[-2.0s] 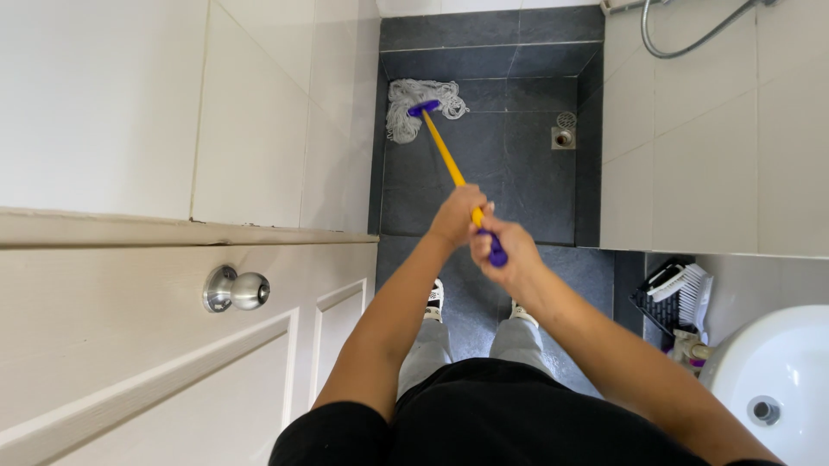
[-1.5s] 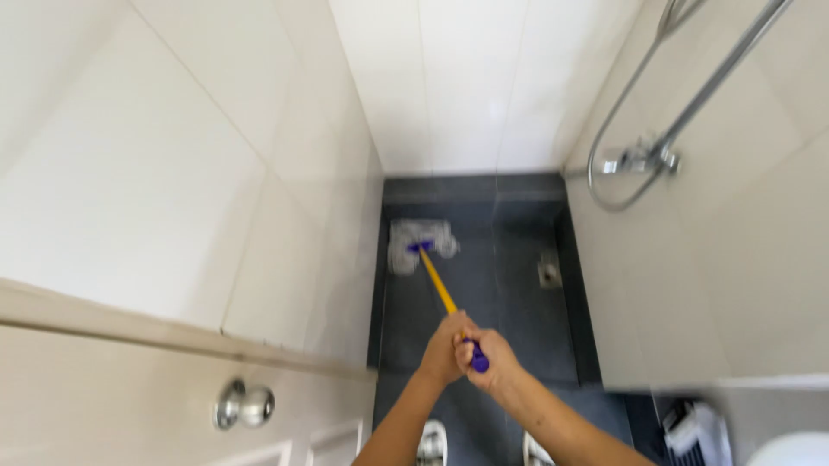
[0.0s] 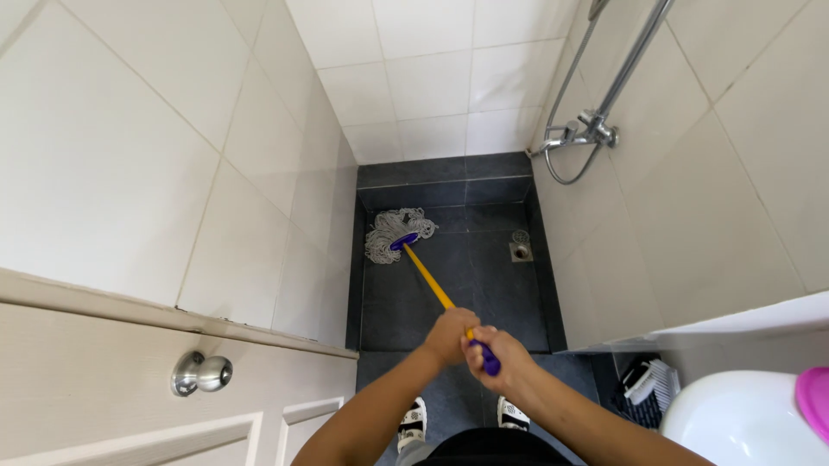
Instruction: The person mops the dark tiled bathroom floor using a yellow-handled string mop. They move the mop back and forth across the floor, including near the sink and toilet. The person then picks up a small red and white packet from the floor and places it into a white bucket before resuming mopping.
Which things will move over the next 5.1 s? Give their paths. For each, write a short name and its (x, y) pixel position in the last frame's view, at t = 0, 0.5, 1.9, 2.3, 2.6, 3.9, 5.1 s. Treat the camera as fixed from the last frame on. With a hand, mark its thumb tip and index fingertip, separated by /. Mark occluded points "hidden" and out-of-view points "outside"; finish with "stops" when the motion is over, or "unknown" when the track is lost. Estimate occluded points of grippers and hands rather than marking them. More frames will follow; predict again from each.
yellow-handled string mop: (433, 283) (440, 270) (459, 271) (461, 270) (476, 267) (488, 259) (502, 284)
left hand: (485, 341)/(473, 336) (494, 317)/(484, 316) (507, 343)/(502, 340) (502, 354)/(502, 348) (520, 351)/(514, 341) (514, 344)/(509, 335) (554, 366)/(541, 356)
right hand: (476, 329)/(479, 331) (489, 307)/(492, 311) (506, 335)/(504, 333) (509, 344)/(505, 340) (523, 334)/(515, 333) (517, 339)/(517, 339) (552, 373)/(551, 353)

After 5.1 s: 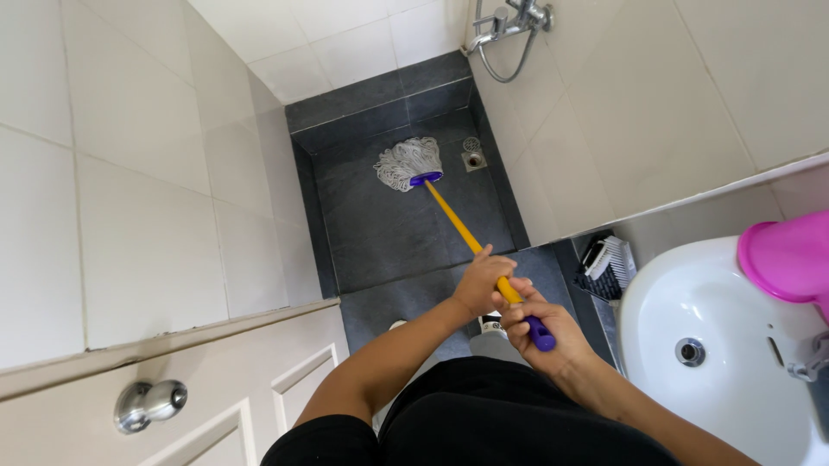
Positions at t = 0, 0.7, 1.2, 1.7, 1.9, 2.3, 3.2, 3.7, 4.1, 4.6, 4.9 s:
yellow-handled string mop: (456, 221) (484, 151) (447, 206) (375, 222) (391, 221) (451, 210) (423, 197) (421, 186) (401, 231) (375, 228) (360, 222)
left hand: (521, 288)/(508, 281) (527, 213)/(512, 218) (515, 269)/(502, 272) (441, 264)/(428, 269) (470, 278)/(454, 279) (527, 269)/(510, 270) (471, 263)/(460, 260) (477, 240)/(469, 236) (481, 286)/(471, 289) (454, 281)/(448, 282) (432, 270)/(427, 264)
right hand: (519, 302)/(515, 282) (515, 236)/(521, 231) (510, 284)/(509, 279) (433, 290)/(432, 285) (467, 297)/(467, 290) (528, 281)/(529, 275) (461, 282)/(465, 278) (469, 251)/(472, 250) (480, 313)/(483, 307) (452, 307)/(456, 306) (428, 287)/(426, 282)

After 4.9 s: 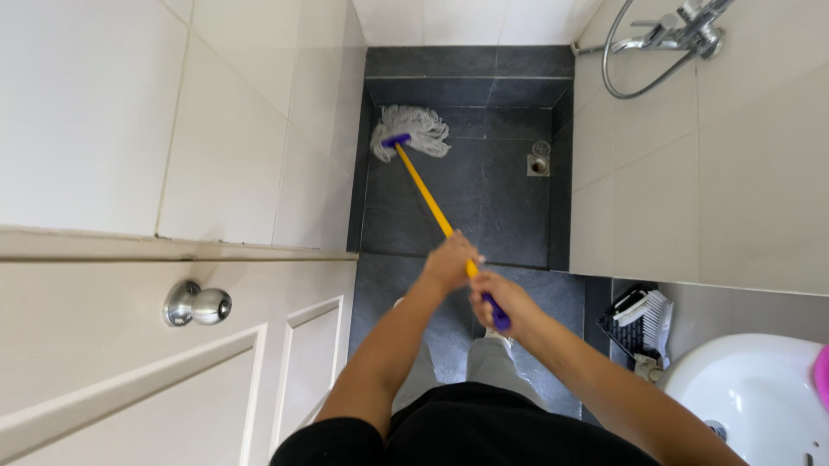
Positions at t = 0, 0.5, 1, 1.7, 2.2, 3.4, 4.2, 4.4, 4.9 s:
yellow-handled string mop: (427, 197) (431, 217) (440, 231) (449, 214) (447, 227) (586, 262) (601, 226) (568, 210) (480, 153)
left hand: (479, 267)/(476, 259) (498, 288)/(486, 287) (522, 300)/(513, 299) (523, 218)/(504, 218) (533, 209)/(520, 208) (605, 253)/(590, 252) (603, 247)/(598, 242) (571, 240)/(568, 237) (487, 204)/(483, 198)
right hand: (477, 284)/(476, 279) (493, 319)/(492, 312) (522, 330)/(523, 325) (550, 268)/(555, 253) (598, 228)/(597, 227) (760, 259)/(743, 282) (685, 253)/(695, 265) (650, 247)/(657, 264) (508, 248)/(502, 261)

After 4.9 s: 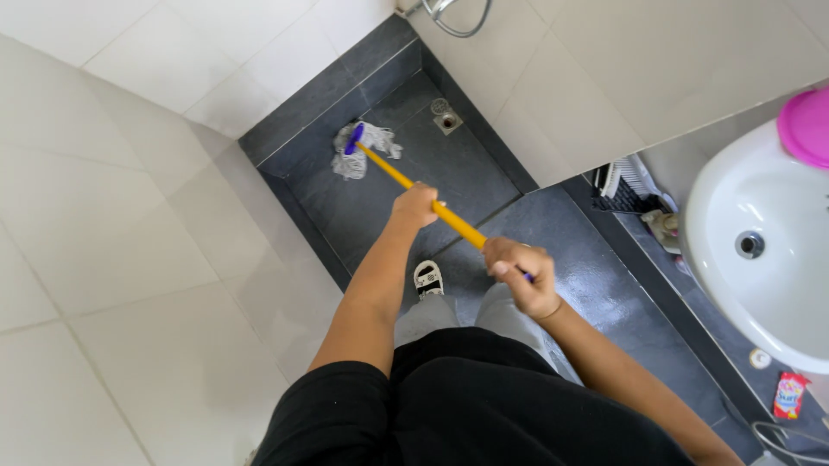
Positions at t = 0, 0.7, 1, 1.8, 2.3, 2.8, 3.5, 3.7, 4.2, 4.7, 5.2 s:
yellow-handled string mop: (405, 183) (530, 207) (540, 206) (472, 269) (660, 383) (714, 434) (708, 447) (723, 464) (727, 440) (772, 439) outside
left hand: (442, 204)/(435, 201) (562, 257)/(558, 257) (573, 251)/(571, 247) (495, 284)/(484, 284) (640, 370)/(637, 367) (702, 438)/(698, 427) outside outside outside/(691, 452) (689, 407)/(695, 394) outside/(733, 454)
right hand: (495, 268)/(499, 280) (701, 353)/(663, 361) (756, 338)/(714, 338) (630, 368)/(608, 389) outside outside outside outside outside outside outside

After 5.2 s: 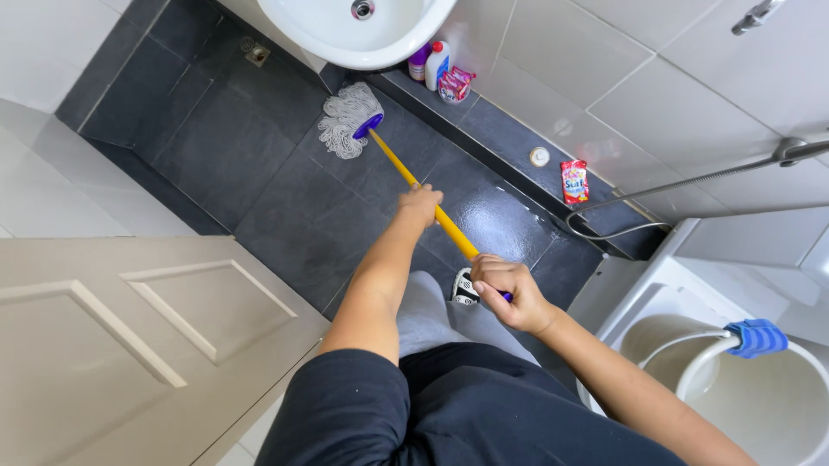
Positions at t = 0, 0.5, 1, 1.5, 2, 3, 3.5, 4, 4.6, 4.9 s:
yellow-handled string mop: (409, 179) (411, 188) (412, 175) (482, 242) (443, 204) (509, 250) (549, 267) (564, 273) (558, 242) (548, 249)
left hand: (434, 223)/(437, 202) (437, 247)/(448, 235) (441, 230)/(445, 210) (562, 306)/(559, 298) (496, 250)/(488, 239) (602, 328)/(594, 312) (638, 336)/(639, 326) (657, 365)/(653, 351) (630, 292)/(614, 284) (601, 317)/(605, 295)
right hand: (478, 282)/(490, 295) (463, 284)/(451, 280) (459, 226)/(448, 226) (610, 320)/(598, 309) (514, 266)/(514, 255) (654, 341)/(650, 336) (686, 348)/(680, 365) (716, 381)/(697, 394) (665, 308)/(652, 315) (658, 333)/(640, 324)

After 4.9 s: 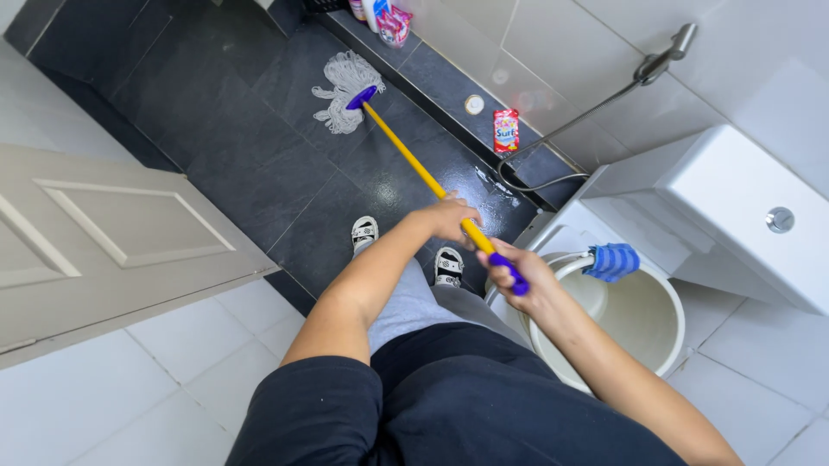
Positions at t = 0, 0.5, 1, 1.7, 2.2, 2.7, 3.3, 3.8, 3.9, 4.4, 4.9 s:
yellow-handled string mop: (414, 163) (528, 222) (554, 226) (443, 212) (485, 300) (511, 333) (409, 235) (474, 285) (498, 299) (509, 317) (510, 314)
left hand: (469, 240)/(478, 220) (591, 276)/(573, 260) (601, 262)/(594, 255) (506, 227)/(516, 206) (516, 323)/(511, 321) (536, 352)/(535, 349) (446, 254)/(445, 250) (509, 295)/(503, 292) (524, 307)/(520, 304) (529, 327)/(526, 328) (548, 333)/(526, 314)
right hand: (499, 244)/(489, 239) (719, 363)/(689, 304) (699, 246)/(694, 245) (443, 192)/(450, 234) (533, 430)/(493, 448) outside (501, 339)/(493, 357) (538, 413)/(522, 447) (553, 418)/(536, 453) (551, 412)/(524, 441) (655, 400)/(609, 416)

